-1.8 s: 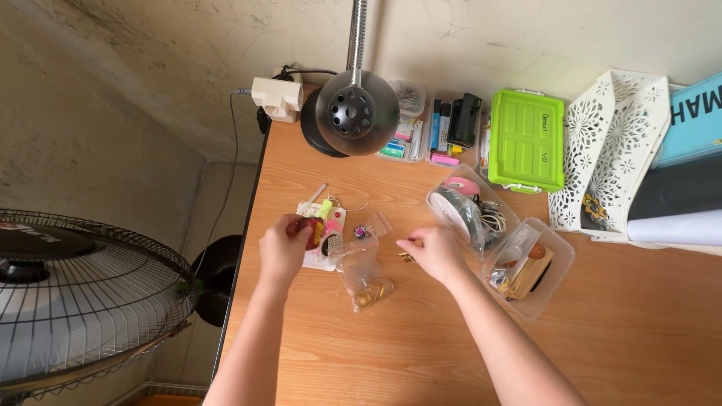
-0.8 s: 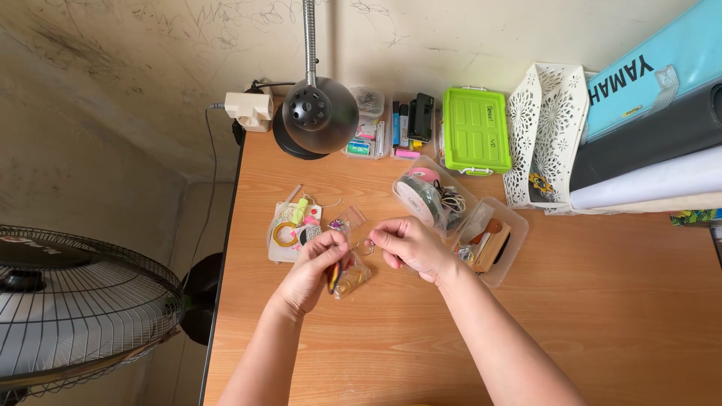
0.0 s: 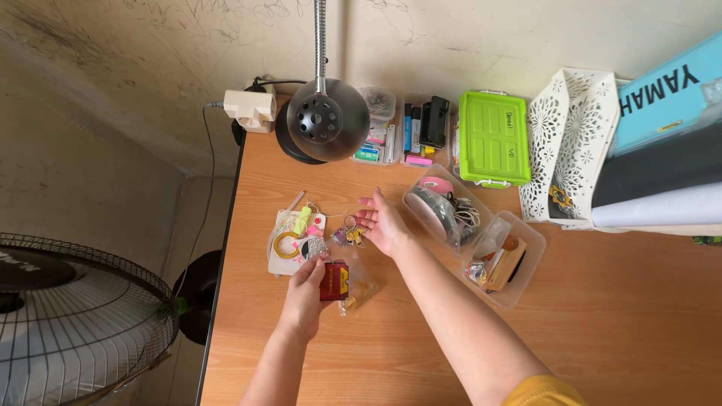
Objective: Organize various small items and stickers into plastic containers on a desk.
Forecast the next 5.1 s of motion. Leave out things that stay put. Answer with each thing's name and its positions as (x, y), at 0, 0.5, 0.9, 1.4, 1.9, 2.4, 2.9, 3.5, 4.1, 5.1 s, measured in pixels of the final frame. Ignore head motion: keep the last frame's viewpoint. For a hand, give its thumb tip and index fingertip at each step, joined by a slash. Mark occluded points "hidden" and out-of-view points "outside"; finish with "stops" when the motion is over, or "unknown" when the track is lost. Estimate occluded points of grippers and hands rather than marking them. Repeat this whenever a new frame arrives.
red and yellow flat charm: (334, 281) (345, 292) (338, 282) (335, 254) (408, 274) (465, 332) (490, 301) (538, 229) (527, 279) (503, 293)
yellow keychain with metal ring: (352, 232) (352, 232) (352, 232) (351, 241) (421, 287) (503, 364) (514, 320) (557, 235) (538, 283) (512, 293)
left hand: (319, 260)/(331, 254) (338, 279)/(336, 261) (329, 271)/(335, 254) (296, 239)/(325, 231) (388, 250)/(400, 240) (468, 335)/(462, 281) (481, 307)/(465, 263) (463, 259)/(465, 234) (475, 287)/(476, 273) (484, 280)/(508, 262)
right hand: (377, 189)/(360, 202) (364, 231)/(367, 217) (378, 240)/(374, 224) (350, 249)/(358, 243) (412, 267)/(408, 259) (521, 297)/(509, 279) (487, 306)/(485, 284) (540, 234)/(544, 221) (522, 275)/(533, 261) (495, 293)/(501, 283)

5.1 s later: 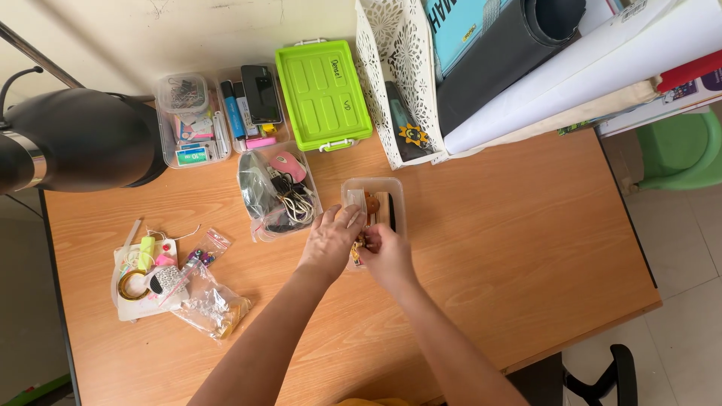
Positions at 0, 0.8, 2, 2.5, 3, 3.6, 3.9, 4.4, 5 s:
red and yellow flat charm: (361, 248) hidden (347, 241) stops
clear container with pink mouse and cables: (280, 192) (280, 192) (279, 186) (280, 188) (280, 194) (286, 224) (292, 224) (282, 226) (282, 221)
clear container with wooden items: (375, 214) (373, 213) (374, 221) (374, 221) (371, 221) (360, 208) (350, 215) stops
left hand: (342, 241)/(361, 215) (360, 260)/(356, 235) (297, 245)/(300, 224) (297, 250)/(300, 228) (297, 264)/(301, 234) (278, 244)/(254, 213) (249, 208)/(258, 197) (228, 213)/(259, 197) (256, 245)/(260, 239)
right hand: (356, 250)/(362, 237) (368, 252)/(373, 239) (425, 177)/(427, 168) (406, 128)/(397, 120) (395, 218)/(408, 203) (387, 218)/(394, 195) (286, 208)/(292, 186) (259, 220)/(249, 187) (344, 131)/(345, 136)

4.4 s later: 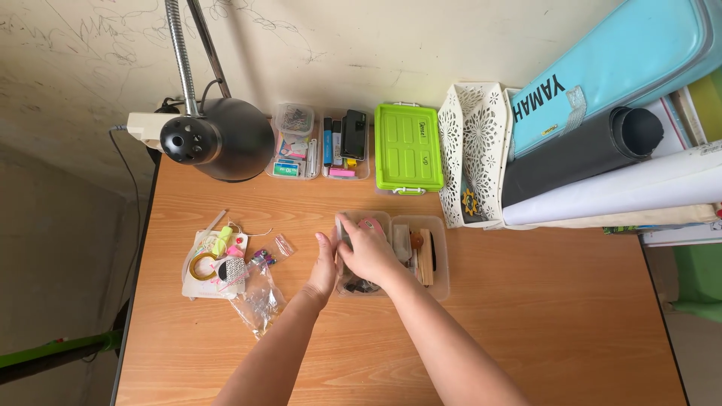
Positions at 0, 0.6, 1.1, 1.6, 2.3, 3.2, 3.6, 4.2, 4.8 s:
clear container with pink mouse and cables: (363, 254) (369, 249) (369, 249) (369, 249) (363, 257) (388, 208) (381, 216) stops
clear container with wooden items: (420, 256) (420, 256) (420, 256) (420, 256) (420, 256) (440, 196) (435, 206) (434, 211) (424, 182)
green lidded box: (407, 148) (407, 148) (408, 144) (390, 304) (359, 347) stops
left hand: (319, 230)/(339, 223) (330, 264)/(327, 259) (329, 279)/(331, 273) (295, 286)/(310, 279) (335, 281)/(326, 264) (352, 218)/(359, 204) (343, 169)/(341, 159) (297, 189)/(292, 168) (309, 179)/(314, 154)
right hand: (342, 243)/(340, 213) (425, 185)/(420, 188) (425, 167)/(425, 171) (454, 331)/(438, 317) (455, 297)/(451, 294) (461, 230)/(453, 225) (459, 238)/(448, 234) (457, 241)/(452, 235) (444, 214)/(446, 210)

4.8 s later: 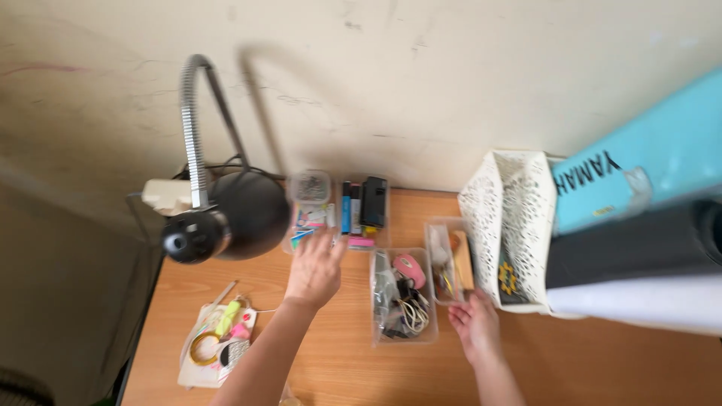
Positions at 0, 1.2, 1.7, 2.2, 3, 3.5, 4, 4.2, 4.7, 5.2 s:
clear plastic bag with gold items: (267, 391) (267, 391) (267, 391) (267, 391) (267, 391) outside outside outside stops
clear container with pink mouse and cables: (403, 295) (403, 295) (387, 301) (300, 299) (307, 301) stops
clear container with wooden items: (452, 261) (455, 232) (448, 269) (370, 305) (371, 295) stops
green lidded box: outside outside outside outside (358, 405) outside outside outside outside outside
white square with black disc: (229, 354) (229, 354) (229, 354) (229, 354) (229, 354) (229, 354) (229, 354) (237, 355) (248, 380) outside
left hand: (330, 258)/(338, 233) (390, 251)/(396, 235) (356, 298)/(353, 278) (261, 308)/(265, 286) outside outside outside (231, 382)/(216, 362) (234, 389)/(224, 378) outside
right hand: (474, 297)/(475, 289) (453, 293)/(452, 290) (459, 303)/(448, 305) (375, 352)/(375, 346) outside outside outside outside outside outside

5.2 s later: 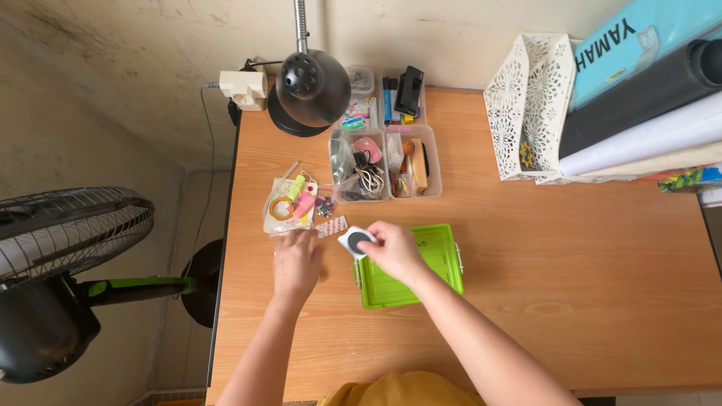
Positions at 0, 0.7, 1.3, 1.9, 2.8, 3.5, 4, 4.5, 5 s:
small zip bag of colored beads: (325, 205) (325, 205) (324, 199) (296, 244) (275, 261) stops
white square with black disc: (358, 241) (289, 302) stops
red and white sticker strip: (331, 227) (331, 227) (331, 227) (331, 227) (331, 227) (331, 227) (331, 227) (322, 237) (283, 231)
translucent hot glue stick: (285, 176) (285, 176) (285, 176) (285, 176) (233, 175) (372, 213) (326, 258) (340, 248) (349, 242)
left hand: (326, 243)/(322, 237) (294, 268)/(291, 248) (292, 237)/(285, 232) (272, 244)/(272, 234) (237, 217)/(233, 215) (311, 241)/(307, 222) (305, 260)/(297, 243) (316, 244)/(310, 232) (295, 234)/(295, 233)
right hand: (360, 246)/(363, 240) (314, 239)/(308, 230) (327, 216)/(316, 204) (313, 257)/(294, 244) (329, 234)/(321, 216) (373, 216)/(371, 234) (322, 271)/(325, 274) (340, 265)/(344, 265) (350, 260)/(349, 255)

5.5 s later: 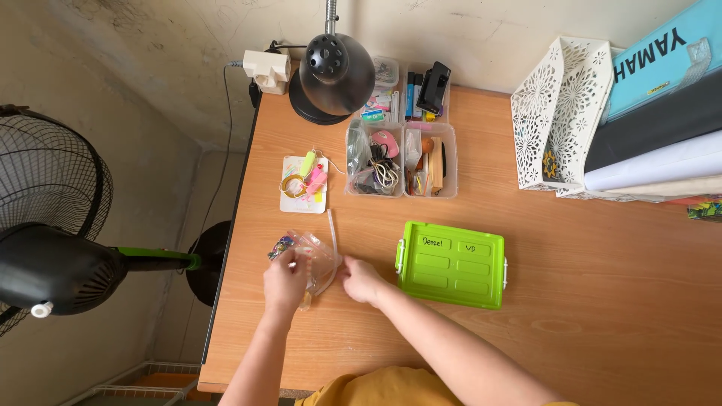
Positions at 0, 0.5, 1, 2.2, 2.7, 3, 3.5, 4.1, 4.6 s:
red and white sticker strip: (300, 255) (342, 246) (403, 239) (427, 267) (431, 263) (443, 257) (447, 251) (358, 248) hidden
translucent hot glue stick: (335, 250) (350, 236) stops
left hand: (305, 255)/(300, 258) (337, 243)/(333, 238) (394, 256)/(393, 235) (429, 275)/(430, 267) (431, 268)/(430, 271) (432, 262)/(429, 266) (431, 265)/(433, 259) (350, 254)/(346, 256) (377, 261)/(360, 254)
right hand: (345, 278)/(339, 265) (368, 269)/(365, 251) (412, 242)/(414, 224) (441, 275)/(440, 270) (443, 271)/(443, 266) (449, 265)/(451, 261) (452, 265)/(454, 259) (466, 265)/(465, 244) (539, 269)/(540, 259)

